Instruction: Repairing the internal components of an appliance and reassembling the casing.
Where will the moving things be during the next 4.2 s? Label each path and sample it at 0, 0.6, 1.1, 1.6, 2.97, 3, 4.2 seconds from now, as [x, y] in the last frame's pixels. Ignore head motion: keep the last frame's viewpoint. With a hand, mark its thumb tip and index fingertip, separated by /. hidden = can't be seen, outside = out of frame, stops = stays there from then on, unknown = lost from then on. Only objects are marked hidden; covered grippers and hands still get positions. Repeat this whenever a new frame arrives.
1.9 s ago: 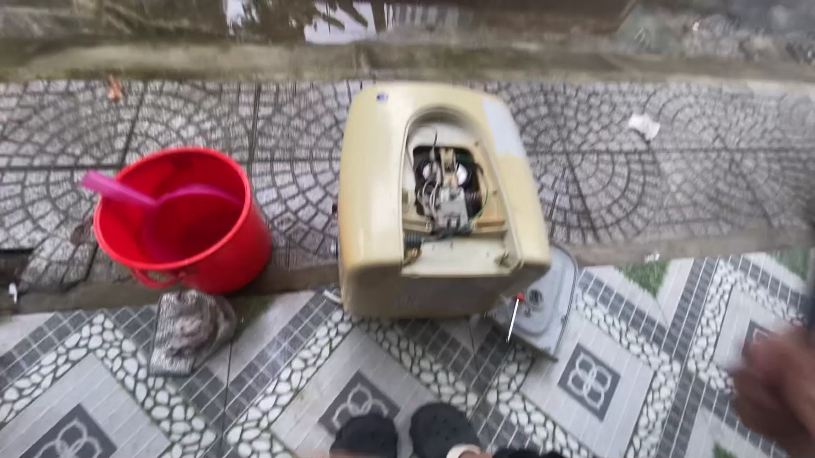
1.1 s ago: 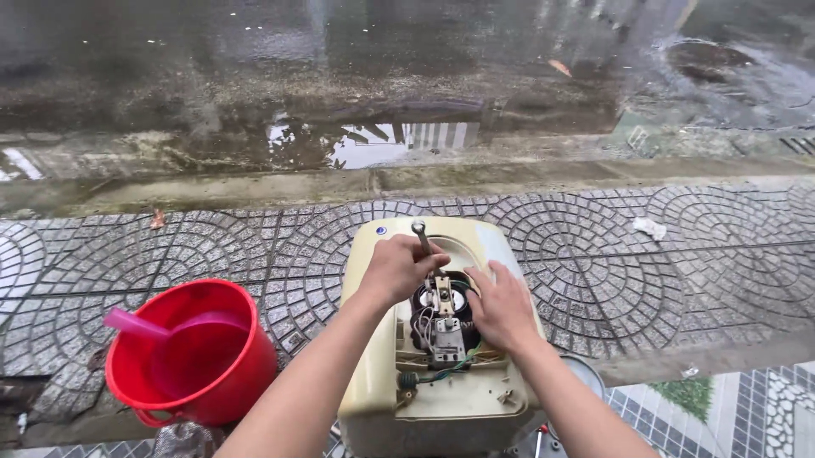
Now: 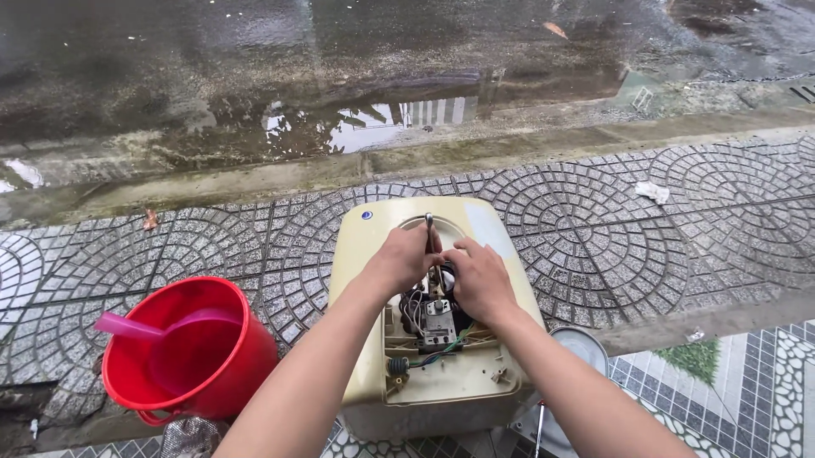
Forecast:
steel combination wrench: [432, 244] [431, 239] [428, 240] [415, 219] [437, 240] [436, 242] [444, 242]
left hand: [441, 256]/[436, 251] [438, 249]/[436, 245] [441, 254]/[433, 246] [430, 231]/[428, 226] [441, 241]/[442, 227] [441, 241]/[442, 227] [443, 246]/[455, 226]
right hand: [453, 264]/[442, 260] [444, 265]/[441, 261] [445, 266]/[444, 264] [447, 260]/[440, 250] [428, 272]/[436, 274] stops

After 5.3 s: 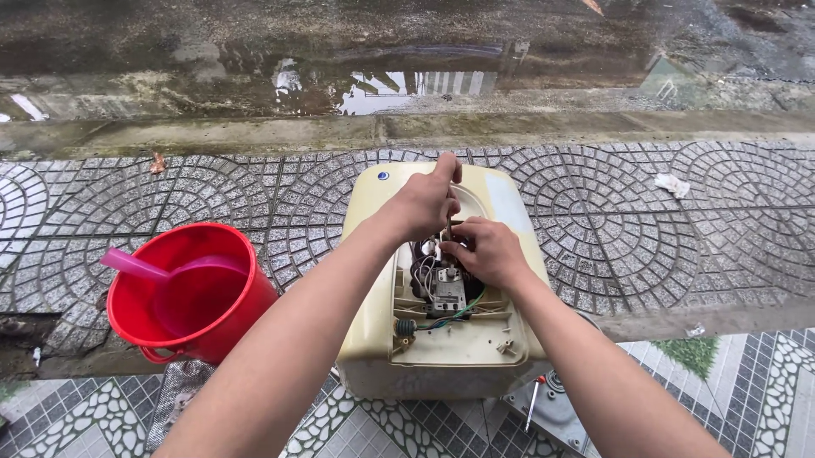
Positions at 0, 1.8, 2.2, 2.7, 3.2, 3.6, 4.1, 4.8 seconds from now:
cream water heater: [443, 282] [443, 282] [443, 282] [443, 282] [443, 282] [443, 282] [431, 292] [412, 305]
steel combination wrench: [448, 216] [449, 224] [459, 209] [454, 218] [455, 221] [398, 180] hidden hidden
right hand: [444, 242]/[450, 235] [440, 244]/[445, 231] [445, 246]/[455, 238] [447, 250]/[453, 245] [451, 249]/[452, 244] [476, 221]/[502, 208] [452, 245]/[516, 216] [439, 261]/[493, 230]

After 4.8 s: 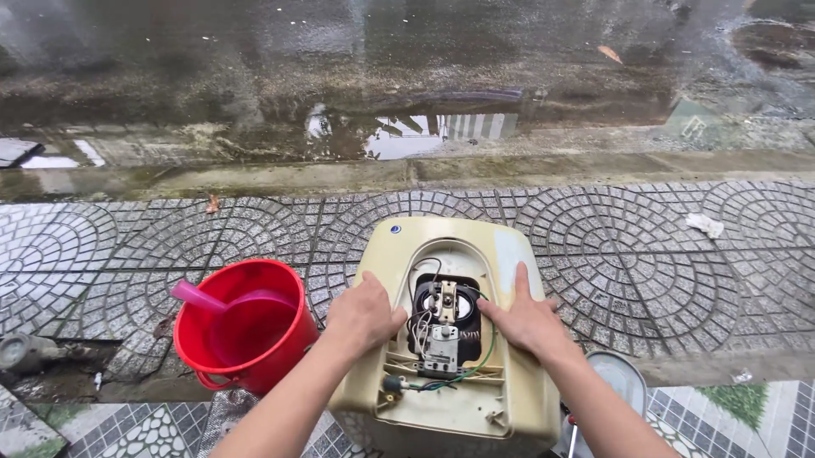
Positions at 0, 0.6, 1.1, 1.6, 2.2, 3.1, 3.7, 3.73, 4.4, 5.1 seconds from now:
cream water heater: [448, 337] [464, 338] stops
steel combination wrench: hidden [402, 241] [411, 215] [352, 141] [476, 254] [472, 255] [497, 238] [500, 233] [488, 275] [487, 279]
green-yellow ground wire: [488, 358] [488, 358] [488, 358] [488, 358] [488, 358] [488, 358] [488, 358] [488, 358] [488, 358] [447, 381]
left hand: [406, 308]/[365, 276] [408, 245]/[404, 251] [429, 203]/[425, 228] [347, 144]/[358, 144] [489, 236]/[488, 219] [477, 240]/[482, 217] [482, 282]/[471, 237] [476, 297]/[469, 261] [453, 390]/[437, 377] [436, 376]/[426, 374]
right hand: [472, 296]/[523, 267] [491, 298]/[534, 262] [503, 290]/[530, 263] [511, 288]/[531, 260] [469, 285]/[467, 262] [473, 295]/[472, 291] [502, 258]/[501, 265] [509, 256]/[507, 263] [483, 301]/[491, 280] [460, 379]/[455, 374]

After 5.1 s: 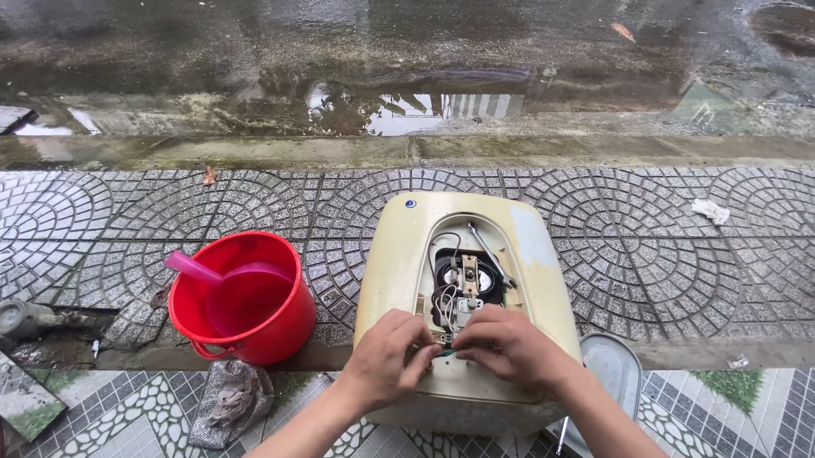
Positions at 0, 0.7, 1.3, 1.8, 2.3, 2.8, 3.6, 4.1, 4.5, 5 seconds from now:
green-yellow ground wire: [448, 352] [479, 332] [474, 315] [472, 311] [483, 314] [486, 307] [474, 299] [486, 292] [498, 299] [513, 308]
left hand: [436, 350]/[425, 348] [437, 345]/[429, 344] [439, 331]/[433, 331] [427, 327]/[422, 333] [436, 333]/[433, 328] [439, 349]/[451, 343] [444, 335]/[440, 334] [437, 345]/[425, 358] [444, 329]/[445, 341] [436, 329]/[433, 346]
right hand: [459, 354]/[455, 348] [458, 354]/[463, 351] [452, 343]/[447, 347] [440, 342]/[440, 336] [452, 345]/[457, 328] [454, 348]/[457, 332] [447, 348]/[449, 337] [444, 340]/[435, 323] [446, 335]/[452, 325] [439, 342]/[443, 331]

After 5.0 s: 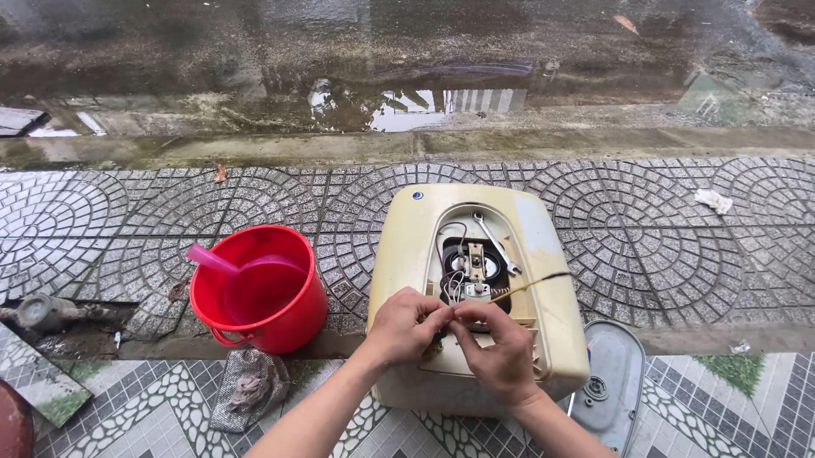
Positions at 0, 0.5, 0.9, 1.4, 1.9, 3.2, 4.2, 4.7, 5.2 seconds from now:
green-yellow ground wire: [522, 288] [511, 316] [489, 328] [385, 344] [390, 339] [490, 378] [483, 380] hidden hidden
left hand: [447, 312]/[445, 328] [455, 307]/[446, 310] [451, 315]/[446, 311] [439, 303]/[449, 317] [446, 300]/[445, 305] [425, 291]/[424, 304] [431, 300]/[427, 311] stops
right hand: [452, 322]/[456, 312] [460, 320]/[452, 328] [458, 303]/[455, 300] [454, 313]/[443, 305] [453, 323]/[453, 297] [469, 340]/[455, 298] [459, 341]/[458, 353] [447, 341]/[468, 350] [476, 329]/[468, 333]

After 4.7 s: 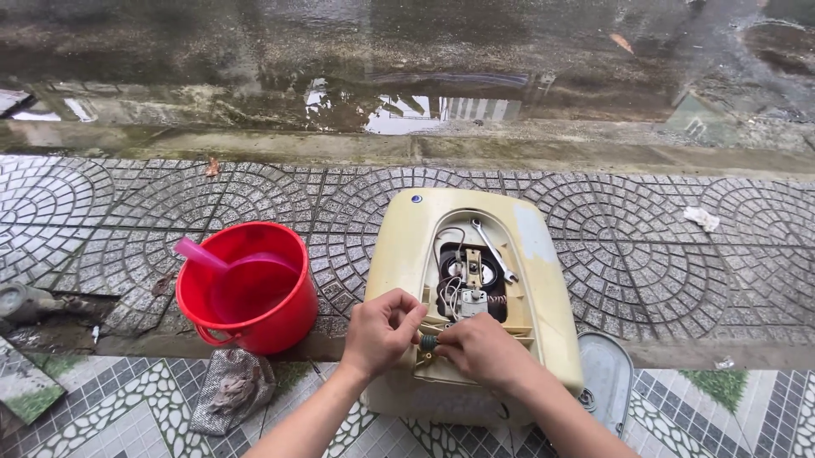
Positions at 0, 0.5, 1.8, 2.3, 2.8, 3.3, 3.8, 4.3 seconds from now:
cream water heater: [472, 307] [472, 307] [472, 307] [472, 307] [472, 307] [474, 294] [479, 278] [456, 245]
white power cord: hidden hidden hidden [339, 388] [354, 390] [375, 399] [404, 411] [382, 386]
left hand: [426, 308]/[421, 319] [426, 309]/[421, 321] [425, 313]/[420, 321] [327, 281]/[340, 280] [344, 365]/[354, 365] [359, 404]/[368, 380] [417, 363]/[422, 371] [401, 316]/[391, 347]
right hand: [437, 350]/[457, 360] [467, 338]/[458, 343] [452, 346]/[464, 348] [452, 359]/[454, 358] [394, 417]/[401, 324] [395, 383]/[396, 328] [403, 236]/[399, 205] [424, 206]/[440, 160]

